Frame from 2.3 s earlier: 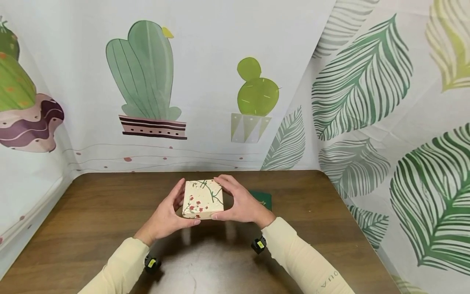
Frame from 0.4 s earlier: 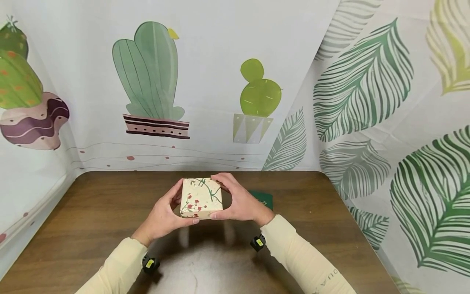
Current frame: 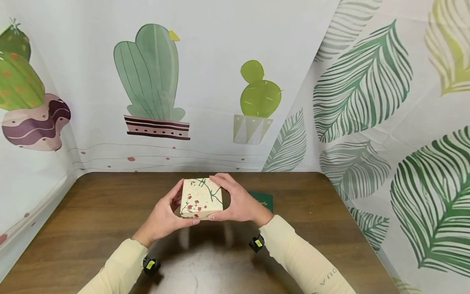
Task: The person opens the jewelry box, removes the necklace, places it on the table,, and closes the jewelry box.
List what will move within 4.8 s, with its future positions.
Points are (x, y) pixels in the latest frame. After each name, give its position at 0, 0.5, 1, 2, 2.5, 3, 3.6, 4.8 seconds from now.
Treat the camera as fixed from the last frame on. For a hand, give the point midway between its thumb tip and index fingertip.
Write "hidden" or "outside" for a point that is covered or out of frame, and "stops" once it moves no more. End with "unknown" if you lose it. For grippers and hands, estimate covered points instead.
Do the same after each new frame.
cream floral jewelry box lid: (202, 196) (202, 196) (201, 196) (204, 195) (205, 195) (206, 195) (209, 196) (217, 196)
jewelry box base with black lining and necklace: hidden hidden (199, 204) (200, 202) (199, 202) (197, 203) (194, 203) (189, 205)
left hand: (192, 199) (193, 199) (191, 199) (192, 199) (192, 201) (190, 201) (187, 202) (183, 205)
right hand: (210, 197) (211, 197) (209, 198) (212, 194) (213, 195) (215, 196) (218, 196) (225, 197)

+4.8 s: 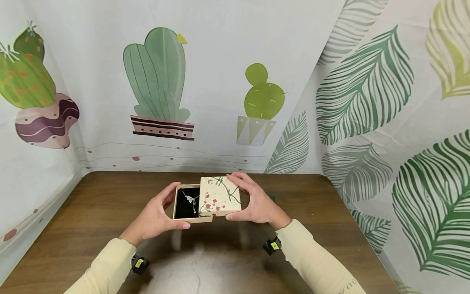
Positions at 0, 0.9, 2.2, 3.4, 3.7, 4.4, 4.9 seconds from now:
cream floral jewelry box lid: (220, 195) (227, 193) (235, 193) stops
jewelry box base with black lining and necklace: (192, 203) (187, 203) (189, 203) (186, 207) (185, 208) stops
left hand: (187, 204) (182, 204) (184, 205) (181, 210) stops
right hand: (228, 196) (235, 194) (242, 194) stops

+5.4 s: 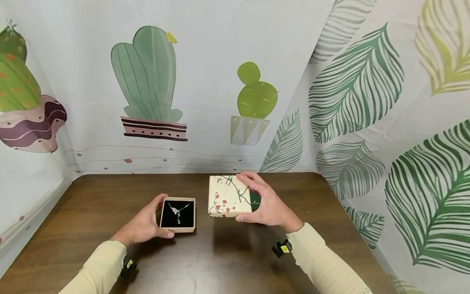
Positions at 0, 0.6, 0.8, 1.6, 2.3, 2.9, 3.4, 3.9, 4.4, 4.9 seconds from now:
right hand: (238, 197) (237, 198) (237, 198) (238, 196) (234, 197) (233, 196) (232, 196) (230, 196) stops

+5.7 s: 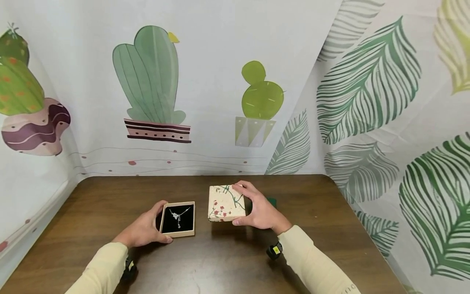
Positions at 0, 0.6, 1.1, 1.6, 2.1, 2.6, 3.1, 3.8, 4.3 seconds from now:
cream floral jewelry box lid: (227, 203) (227, 204) (226, 205) (226, 206) (226, 207) (225, 210) stops
right hand: (234, 205) (233, 206) (232, 207) (232, 208) (232, 208) (231, 210) (230, 211) (229, 213) (231, 215)

